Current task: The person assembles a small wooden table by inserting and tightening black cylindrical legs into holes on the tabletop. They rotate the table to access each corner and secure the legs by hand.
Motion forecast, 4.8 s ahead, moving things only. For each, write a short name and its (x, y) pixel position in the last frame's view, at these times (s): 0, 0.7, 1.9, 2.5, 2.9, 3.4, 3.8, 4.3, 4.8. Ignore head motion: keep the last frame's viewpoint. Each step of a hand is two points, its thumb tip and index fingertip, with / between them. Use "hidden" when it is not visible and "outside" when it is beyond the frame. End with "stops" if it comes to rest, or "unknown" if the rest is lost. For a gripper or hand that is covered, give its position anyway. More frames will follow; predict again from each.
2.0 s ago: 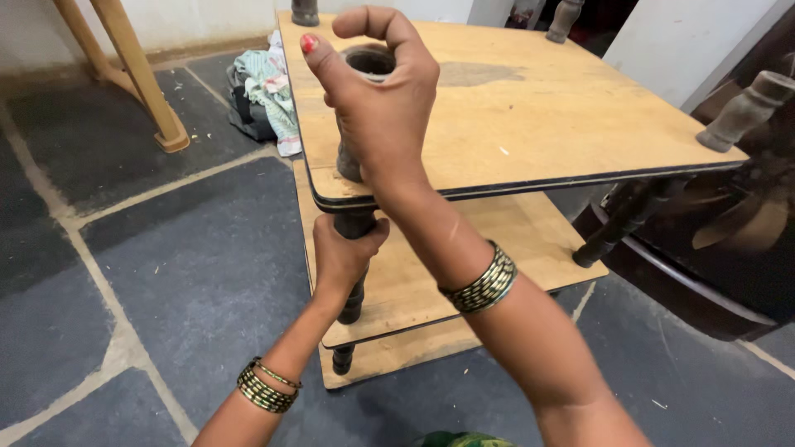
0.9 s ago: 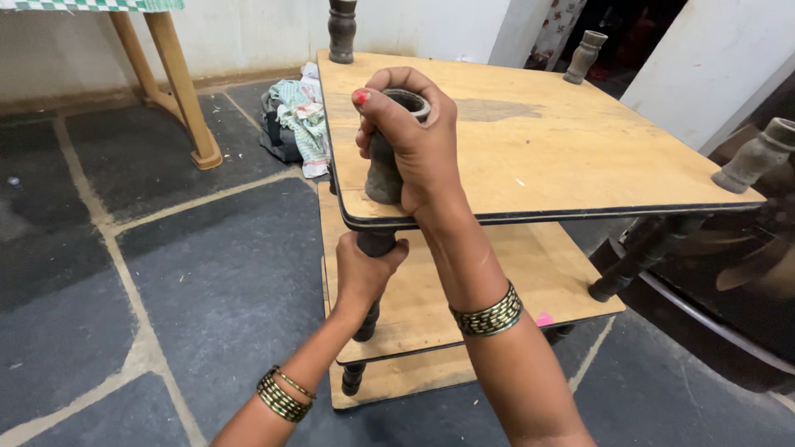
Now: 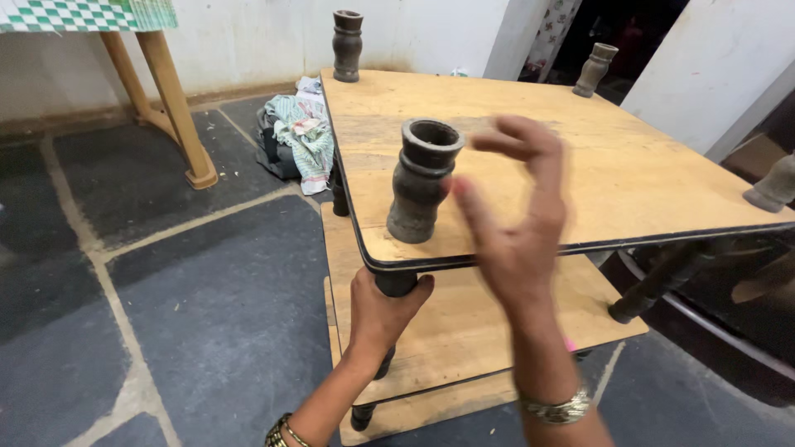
three-tier wooden table: (503, 255) (501, 248) (520, 230) (531, 226) (562, 272) stops
short black cylindrical leg: (776, 184) (776, 184) (776, 184) (776, 184) (776, 184) (771, 211) (787, 208) outside outside
left hand: (430, 278)/(419, 267) (496, 333)/(497, 327) (463, 220)/(423, 172) (565, 277)/(544, 238) (687, 347)/(654, 283) (673, 322)/(648, 315) (676, 308)/(656, 302) (632, 363)/(598, 336) (533, 399)/(515, 371)
right hand: (461, 180)/(507, 135) (616, 253)/(661, 224) (619, 221)/(646, 205) (683, 224)/(703, 217) outside (786, 169)/outside outside (789, 231)/outside (653, 348)/(768, 339)

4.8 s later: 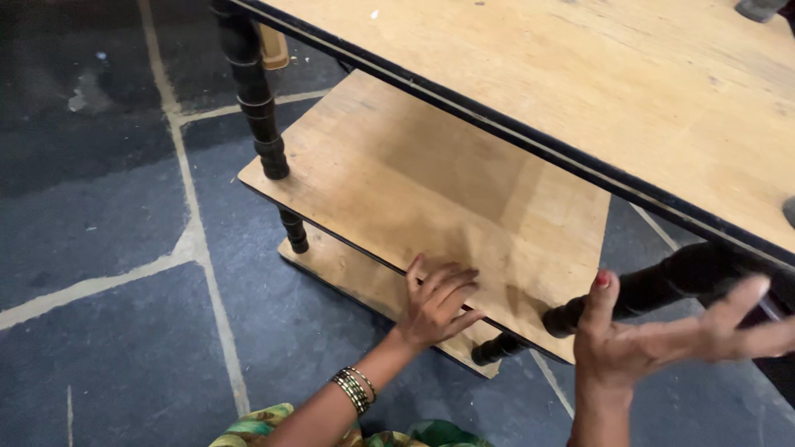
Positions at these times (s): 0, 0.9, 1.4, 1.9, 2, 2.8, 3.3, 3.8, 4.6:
three-tier wooden table: (472, 174) (451, 164) (470, 168) (382, 178) (372, 170) (402, 171) (407, 172) (405, 163) (360, 170)
left hand: (484, 313)/(474, 284) (421, 258)/(430, 234) (414, 258)/(428, 230) (394, 246)/(415, 215) (393, 236)/(408, 216) (422, 186)/(425, 184) (428, 176)/(443, 167) (463, 185)/(453, 157) (462, 183)/(442, 161)
right hand: (611, 284)/(754, 296) (581, 287)/(587, 283) (576, 290)/(587, 289) (600, 253)/(609, 259) (593, 232)/(601, 244) (446, 281)/(496, 249) (359, 350)/(363, 317) (373, 329)/(366, 301) (386, 346)/(374, 308)

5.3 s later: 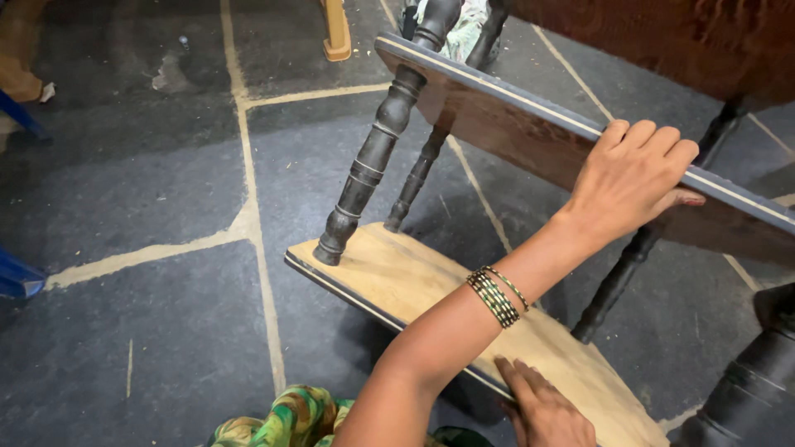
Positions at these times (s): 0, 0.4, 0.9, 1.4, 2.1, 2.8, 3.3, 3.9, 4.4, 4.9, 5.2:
three-tier wooden table: (559, 180) (548, 190) (556, 183) (558, 191) (557, 193) (560, 200) (571, 202) (561, 248) (546, 235) (569, 235) (571, 230)
left hand: (698, 200)/(674, 164) (679, 193)/(651, 158) (664, 179)/(638, 149) (647, 166)/(626, 134) (624, 163)/(614, 131) (613, 167)/(608, 132) (619, 173)/(625, 121) (469, 212)/(469, 173) (341, 185)/(317, 147) (338, 205)/(340, 183) (362, 223)/(342, 185)
right hand: (504, 407)/(499, 355) (523, 426)/(519, 381) (540, 421)/(546, 384) (552, 398)/(565, 374) (570, 387)/(591, 361) (580, 370)/(608, 350) (583, 358)/(614, 337) (567, 316)/(601, 290) (565, 300)/(617, 296) (575, 298)/(633, 334) (567, 303)/(626, 343)

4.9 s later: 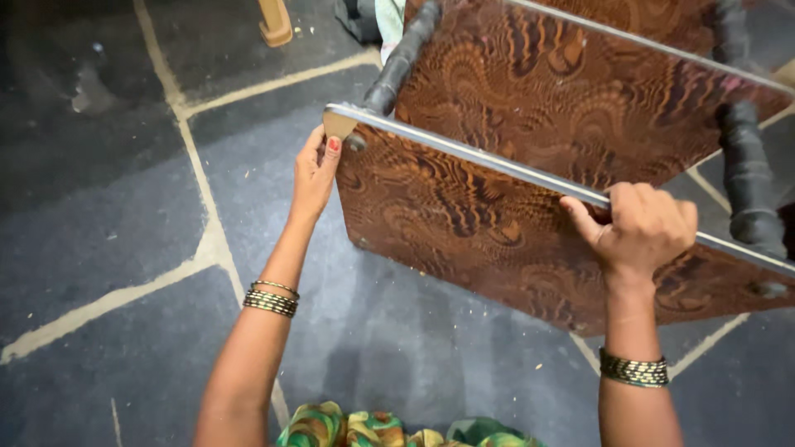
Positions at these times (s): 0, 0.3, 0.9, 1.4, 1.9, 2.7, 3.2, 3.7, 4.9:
three-tier wooden table: (559, 143) (560, 137) (553, 130) (530, 133) (552, 126) (549, 125) (621, 106) (656, 111) (485, 76)
long black cylindrical leg: (402, 60) (402, 60) (402, 60) (402, 60) (402, 60) (402, 60) (402, 60) (402, 60) (442, 133)
left hand: (343, 143)/(341, 125) (368, 158)/(344, 125) (369, 160)/(336, 136) (383, 187)/(343, 163) (439, 231)/(405, 215) (444, 230)/(437, 236) (441, 200)/(440, 190) (440, 120)/(433, 112) (436, 143)/(450, 131)
right hand: (567, 199)/(618, 222) (561, 204)/(612, 229) (571, 206)/(609, 225) (599, 217)/(625, 228) (695, 232)/(715, 241) (766, 239)/(729, 230) (510, 237)/(520, 213) (461, 248)/(481, 229) (469, 209)/(469, 212)

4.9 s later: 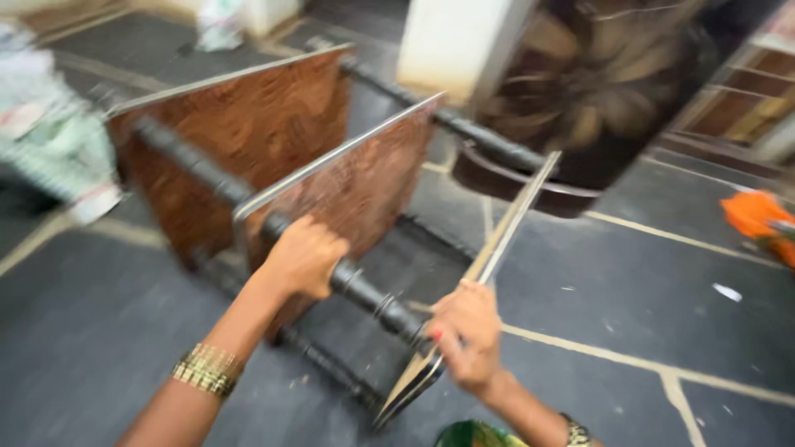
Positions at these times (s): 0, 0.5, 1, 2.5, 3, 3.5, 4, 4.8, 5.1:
three-tier wooden table: (342, 211) (317, 195) (347, 189) (368, 170) (366, 173) (368, 172) (366, 167) (370, 169) (367, 175)
long black cylindrical leg: (348, 281) (349, 267) (359, 266) (430, 243) stops
left hand: (324, 277)/(331, 261) (328, 261)/(329, 251) (336, 260)/(342, 246) (406, 245)/(406, 235) (407, 238)/(409, 233) (409, 245)/(408, 233) (405, 238)/(406, 233) stops
right hand: (430, 333)/(427, 332) (402, 349)/(474, 280) (422, 345)/(477, 275) (431, 263)/(436, 248) (443, 246)/(446, 232) (424, 266)/(429, 257) (433, 254)/(430, 238) (433, 246)/(433, 232) (431, 246)/(433, 234)

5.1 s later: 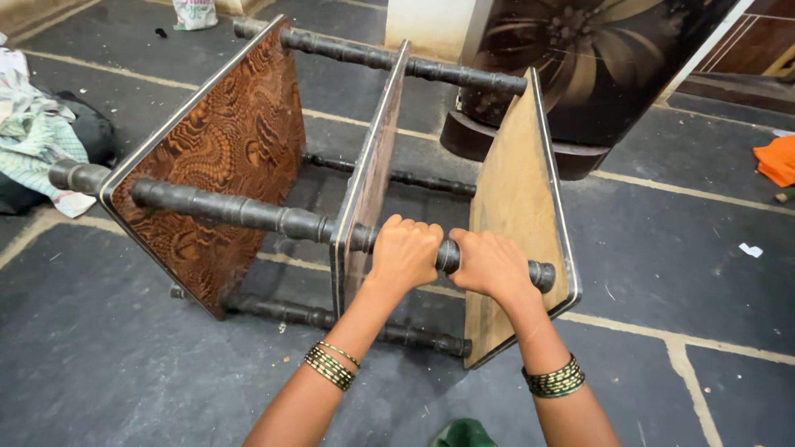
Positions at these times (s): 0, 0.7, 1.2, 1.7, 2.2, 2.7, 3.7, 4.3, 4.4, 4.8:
three-tier wooden table: (370, 192) (374, 187) (367, 190) (365, 185) (370, 181) (366, 188) (355, 197) (353, 216) (355, 214) (359, 208)
left hand: (425, 254)/(428, 247) (425, 268)/(423, 245) (418, 263)/(416, 251) (418, 256)/(418, 247) (416, 258)/(416, 246) (417, 257)/(418, 248) (312, 234)/(323, 198) (321, 234)/(319, 224) (321, 232)/(320, 223) (321, 225)/(321, 215)
right hand: (458, 266)/(458, 250) (458, 266)/(457, 247) (461, 265)/(456, 247) (463, 263)/(464, 247) (481, 265)/(482, 255) (481, 264)/(484, 258) (422, 268)/(434, 230) (395, 272)/(407, 253) (399, 267)/(407, 250) (401, 249)/(406, 223)

